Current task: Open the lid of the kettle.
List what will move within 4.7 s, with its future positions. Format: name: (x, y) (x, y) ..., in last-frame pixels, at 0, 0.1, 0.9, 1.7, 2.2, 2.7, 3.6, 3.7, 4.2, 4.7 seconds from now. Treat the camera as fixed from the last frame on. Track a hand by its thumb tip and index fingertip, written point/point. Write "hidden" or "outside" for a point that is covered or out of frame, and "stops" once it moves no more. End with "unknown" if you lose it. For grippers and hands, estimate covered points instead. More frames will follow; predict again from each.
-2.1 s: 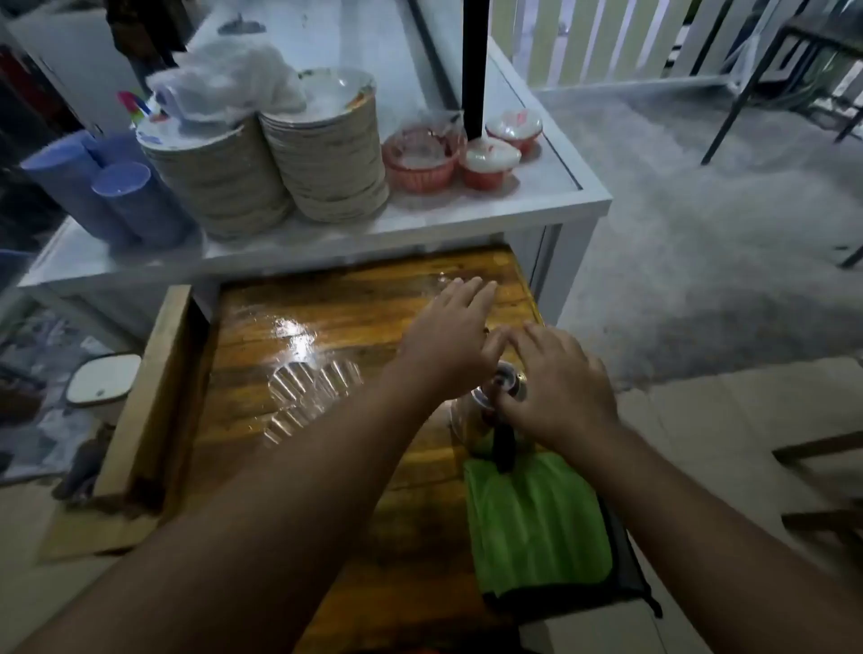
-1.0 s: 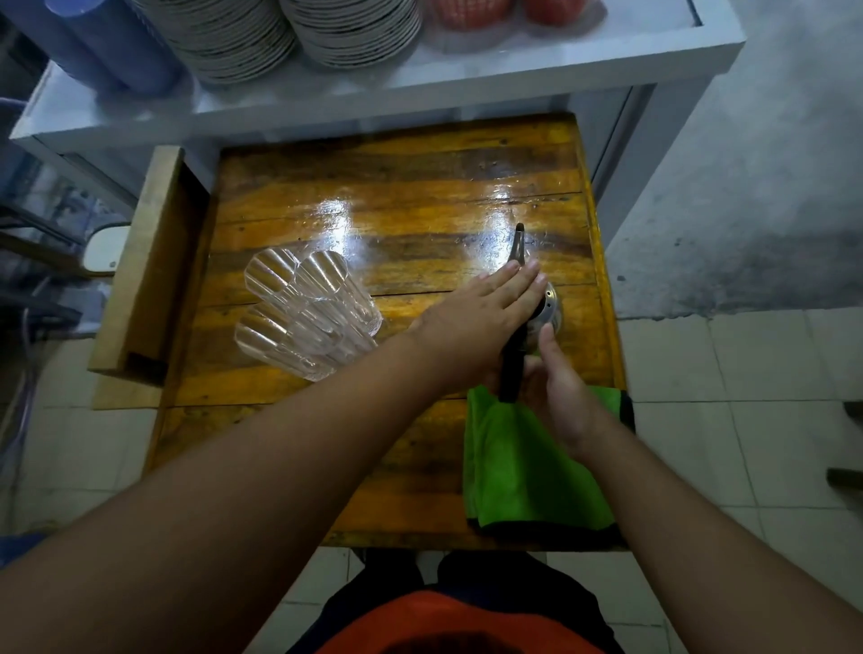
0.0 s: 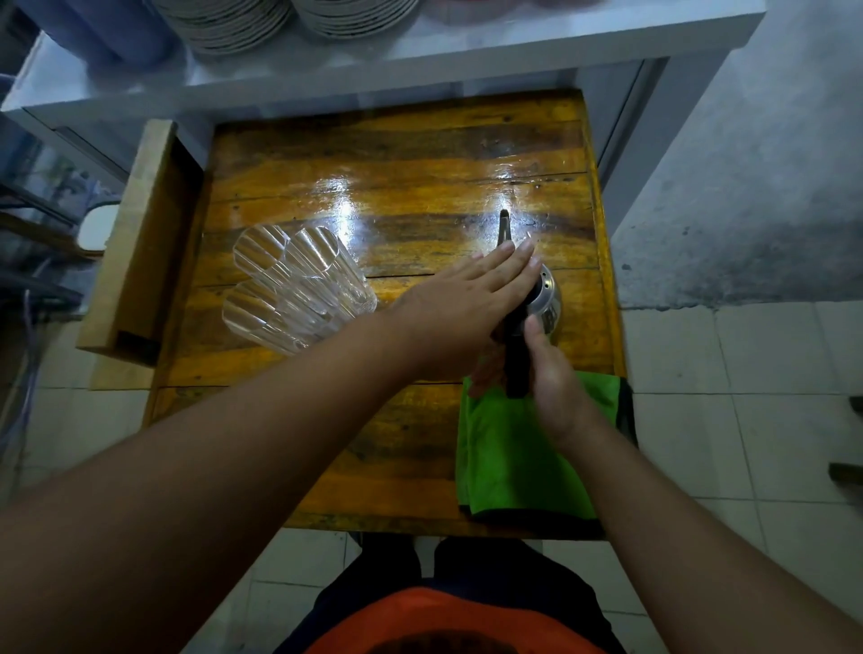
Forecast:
steel kettle with black handle: (525, 313) (522, 322) (324, 415) (249, 442) (216, 454) (208, 461) (187, 463) (192, 460) (195, 458) (219, 451)
left hand: (496, 342)/(536, 255) (504, 349)/(531, 261) (222, 464)/(311, 335) (121, 465)/(211, 359) (103, 438)/(204, 356) (102, 416)/(203, 353) (106, 430)/(194, 344) (108, 428)/(195, 343) (116, 421)/(199, 341) (124, 434)/(202, 350)
right hand: (526, 318)/(469, 351) (525, 329)/(472, 378) (284, 453)/(285, 509) (203, 455)/(209, 545) (181, 441)/(180, 547) (176, 438)/(165, 550) (145, 440)/(149, 548) (150, 439)/(158, 547) (161, 433)/(152, 540) (181, 443)/(175, 542)

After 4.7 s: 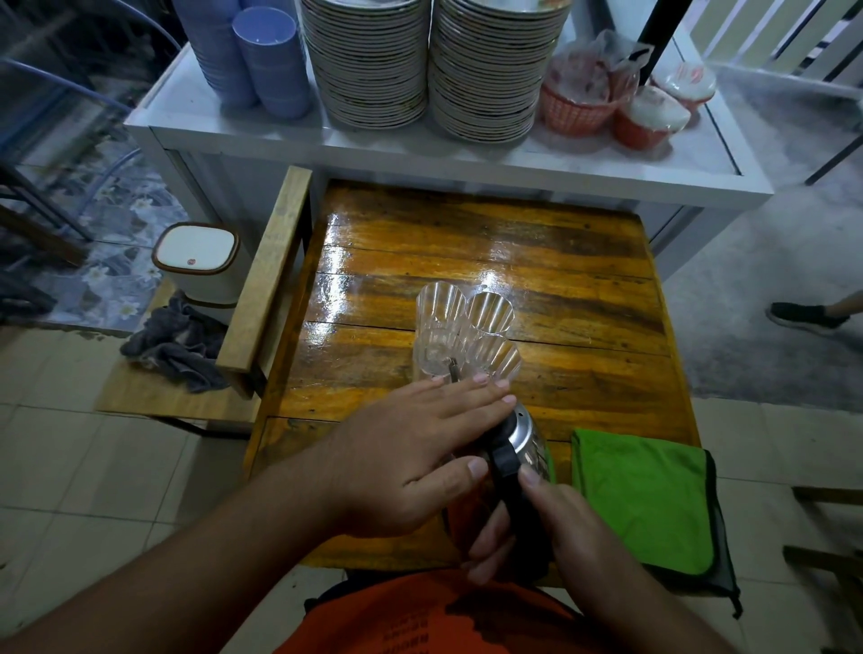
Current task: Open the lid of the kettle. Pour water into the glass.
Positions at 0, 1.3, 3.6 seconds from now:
steel kettle with black handle: (498, 479) (486, 417) (491, 404)
left hand: (481, 454)/(513, 389) (483, 359)/(515, 304) (521, 215)/(505, 282)
right hand: (517, 467)/(476, 561) (507, 371)/(464, 465) (508, 302)/(464, 415)

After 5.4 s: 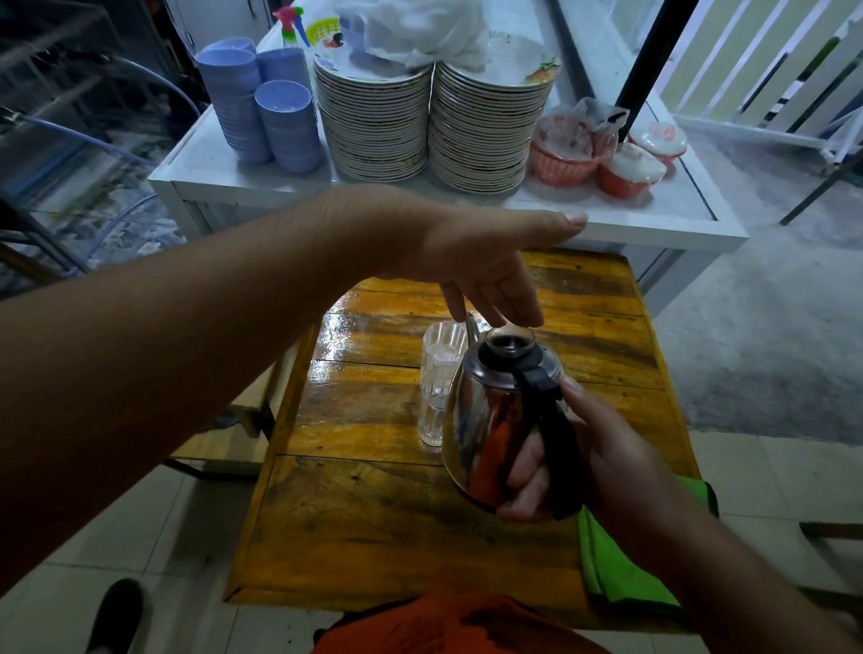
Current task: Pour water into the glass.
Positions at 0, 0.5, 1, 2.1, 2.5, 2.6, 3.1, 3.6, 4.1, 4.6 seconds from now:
steel kettle with black handle: hidden hidden (574, 506) (565, 507) (565, 501) (565, 500) (582, 499) (606, 513) (612, 533) (606, 548)

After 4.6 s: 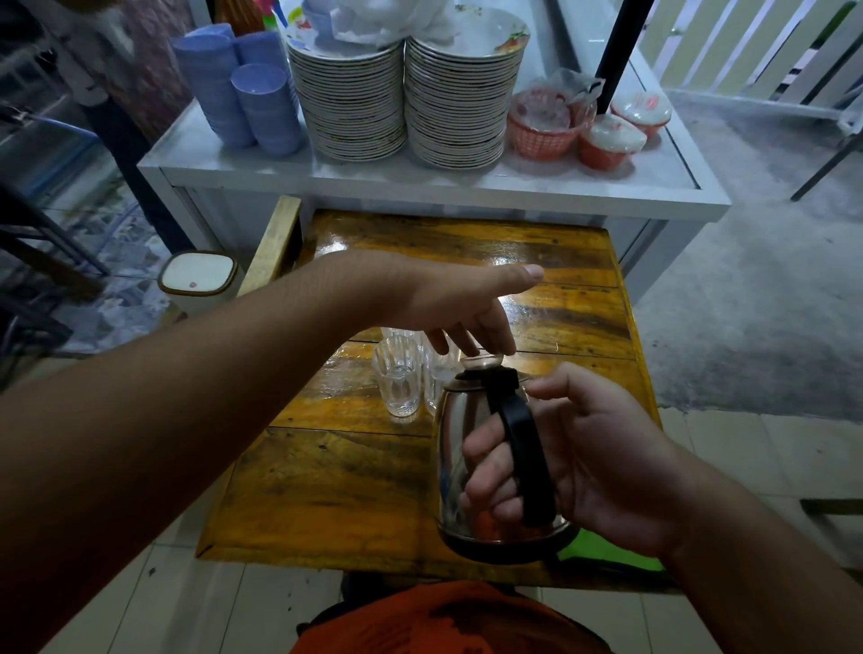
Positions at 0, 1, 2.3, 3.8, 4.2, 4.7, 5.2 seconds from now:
steel kettle with black handle: (500, 463) (488, 474) (477, 390) (482, 351) (492, 348) (499, 345) (503, 332)
left hand: (531, 269)/(511, 344) (529, 275)/(506, 352) (532, 217)/(512, 297) (494, 220)/(493, 275) (490, 221)/(492, 273) (490, 219)/(493, 272) (482, 218)/(491, 263)
right hand: (520, 388)/(459, 460) (523, 432)/(467, 504) (512, 347)/(464, 403) (497, 287)/(460, 322) (496, 281)/(473, 317) (524, 194)/(474, 314) (522, 168)/(480, 304)

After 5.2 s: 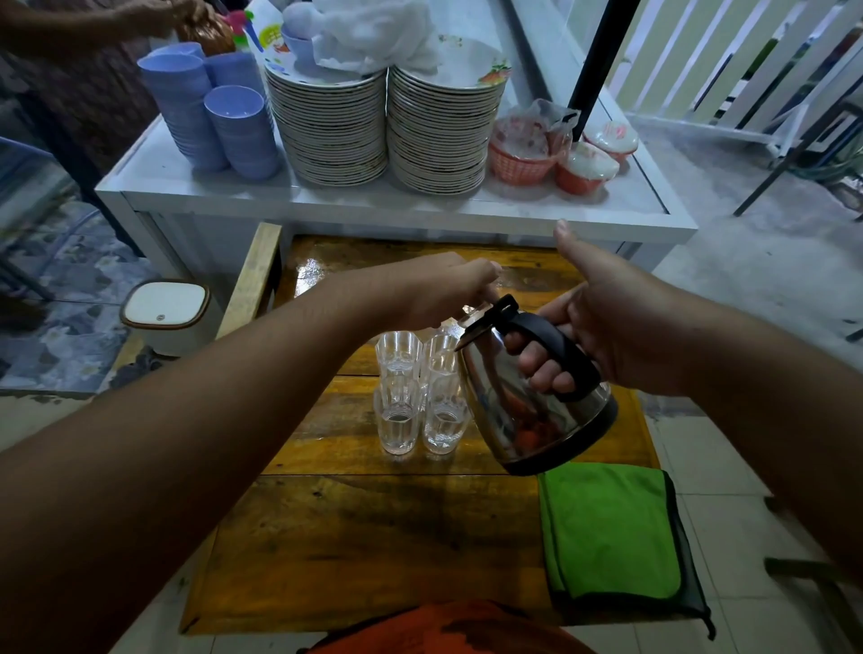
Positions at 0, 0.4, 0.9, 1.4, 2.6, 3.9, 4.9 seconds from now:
steel kettle with black handle: (531, 386) (540, 374) (545, 359) (539, 341) (534, 316) (533, 326) (606, 380)
left hand: (496, 262)/(501, 304) (481, 265)/(497, 298) (458, 271)/(488, 300) (448, 284)/(467, 291) (427, 267)/(456, 284) (442, 266)/(463, 283) (623, 324)/(615, 326)
right hand: (547, 221)/(502, 354) (529, 213)/(510, 336) (506, 205)/(512, 322) (476, 209)/(509, 301) (443, 172)/(499, 288) (499, 172)/(518, 291) (676, 351)/(634, 392)

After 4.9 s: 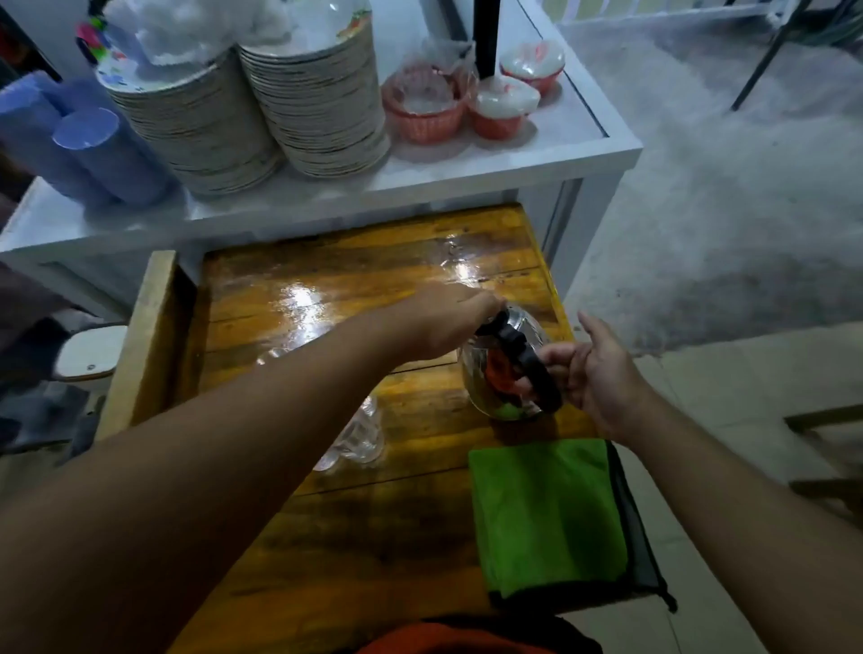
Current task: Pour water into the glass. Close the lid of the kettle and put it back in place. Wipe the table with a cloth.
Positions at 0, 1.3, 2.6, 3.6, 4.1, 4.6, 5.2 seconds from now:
steel kettle with black handle: (504, 361) (515, 376) stops
green cloth with black edging: (557, 519) (550, 513) (482, 496) (473, 515) (465, 516) (451, 542) (431, 531)
left hand: (496, 300)/(503, 299) (441, 535)/(418, 475) (404, 541)/(383, 482) (379, 540)/(322, 466) (366, 540)/(317, 466) (344, 541)/(286, 465) (313, 551)/(273, 469)
right hand: (572, 316)/(524, 374) (498, 535)/(506, 478) (418, 500)/(435, 447) (407, 526)/(419, 467) (401, 534)/(410, 471) (384, 556)/(395, 490) (362, 548)/(376, 486)

